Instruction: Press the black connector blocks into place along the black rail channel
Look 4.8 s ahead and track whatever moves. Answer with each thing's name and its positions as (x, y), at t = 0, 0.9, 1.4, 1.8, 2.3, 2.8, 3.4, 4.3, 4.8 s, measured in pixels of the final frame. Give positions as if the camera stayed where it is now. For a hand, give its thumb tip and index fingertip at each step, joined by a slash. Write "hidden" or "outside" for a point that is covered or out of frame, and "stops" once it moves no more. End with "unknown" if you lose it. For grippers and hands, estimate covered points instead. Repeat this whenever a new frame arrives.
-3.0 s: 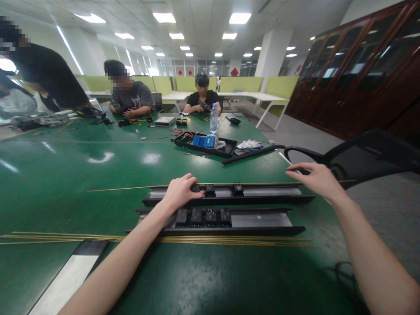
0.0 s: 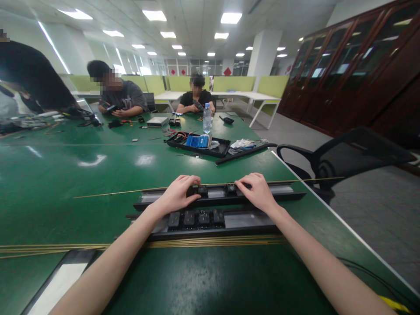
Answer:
left hand: (200, 195)/(202, 184) (193, 194)/(188, 184) (195, 196)/(189, 187) stops
right hand: (236, 182)/(238, 188) (239, 180)/(238, 182) (233, 180)/(233, 185) (233, 180)/(232, 182) (232, 180)/(232, 181) (236, 180)/(235, 181) (238, 180)/(238, 181) (252, 181)/(252, 185) (261, 181)/(259, 184)

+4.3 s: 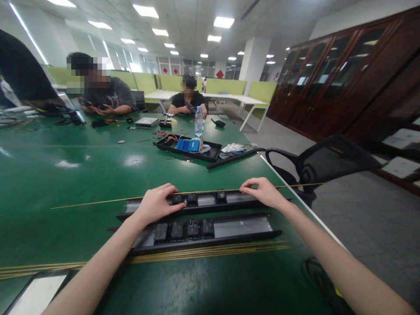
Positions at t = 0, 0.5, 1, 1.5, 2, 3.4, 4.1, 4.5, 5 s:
right hand: (241, 188)/(241, 192) (249, 188)/(248, 191) (259, 189)/(256, 189) (263, 188)/(260, 189) (271, 189)/(269, 188) (227, 191)/(224, 192) stops

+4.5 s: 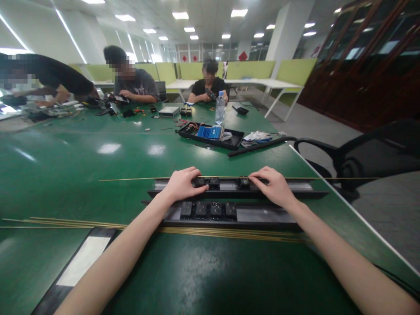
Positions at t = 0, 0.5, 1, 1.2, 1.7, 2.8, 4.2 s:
right hand: (251, 177)/(249, 179) (252, 177)/(250, 179) (254, 177)/(251, 179) (255, 177)/(252, 179) (256, 177)/(253, 179) (263, 178)/(260, 179) (279, 179)/(278, 180)

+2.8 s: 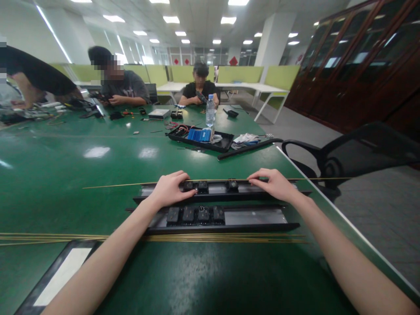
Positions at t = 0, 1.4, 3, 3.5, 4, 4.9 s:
right hand: (251, 180)/(248, 181) (266, 180)/(265, 182) (279, 180)/(278, 182) (287, 176)/(287, 180) (273, 168)/(268, 167) (241, 180)/(239, 181)

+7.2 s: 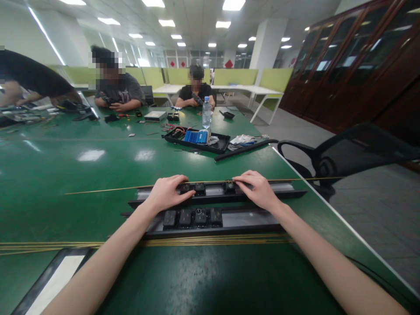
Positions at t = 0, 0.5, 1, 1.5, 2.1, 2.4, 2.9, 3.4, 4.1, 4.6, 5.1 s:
right hand: (239, 182)/(232, 180) (238, 181)/(237, 183) (238, 181)/(243, 183) (243, 181)/(247, 183) (251, 180)/(255, 184) (256, 180)/(258, 183) (269, 181)/(269, 182) (277, 180)/(277, 181) (288, 179)/(287, 179) (289, 166)/(286, 165) (250, 176)/(245, 171)

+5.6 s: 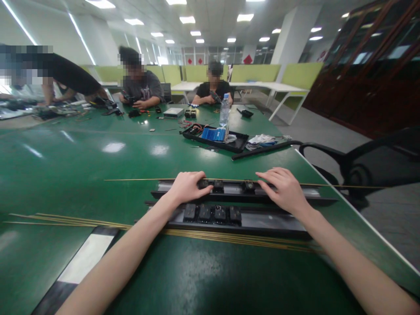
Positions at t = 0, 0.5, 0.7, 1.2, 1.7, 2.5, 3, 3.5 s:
right hand: (261, 182)/(256, 175) (262, 182)/(257, 175) (261, 183)/(255, 176) (260, 183)/(254, 182) (262, 183)/(254, 182) (260, 182)/(258, 183) (264, 183)/(260, 183) (271, 183)/(268, 183)

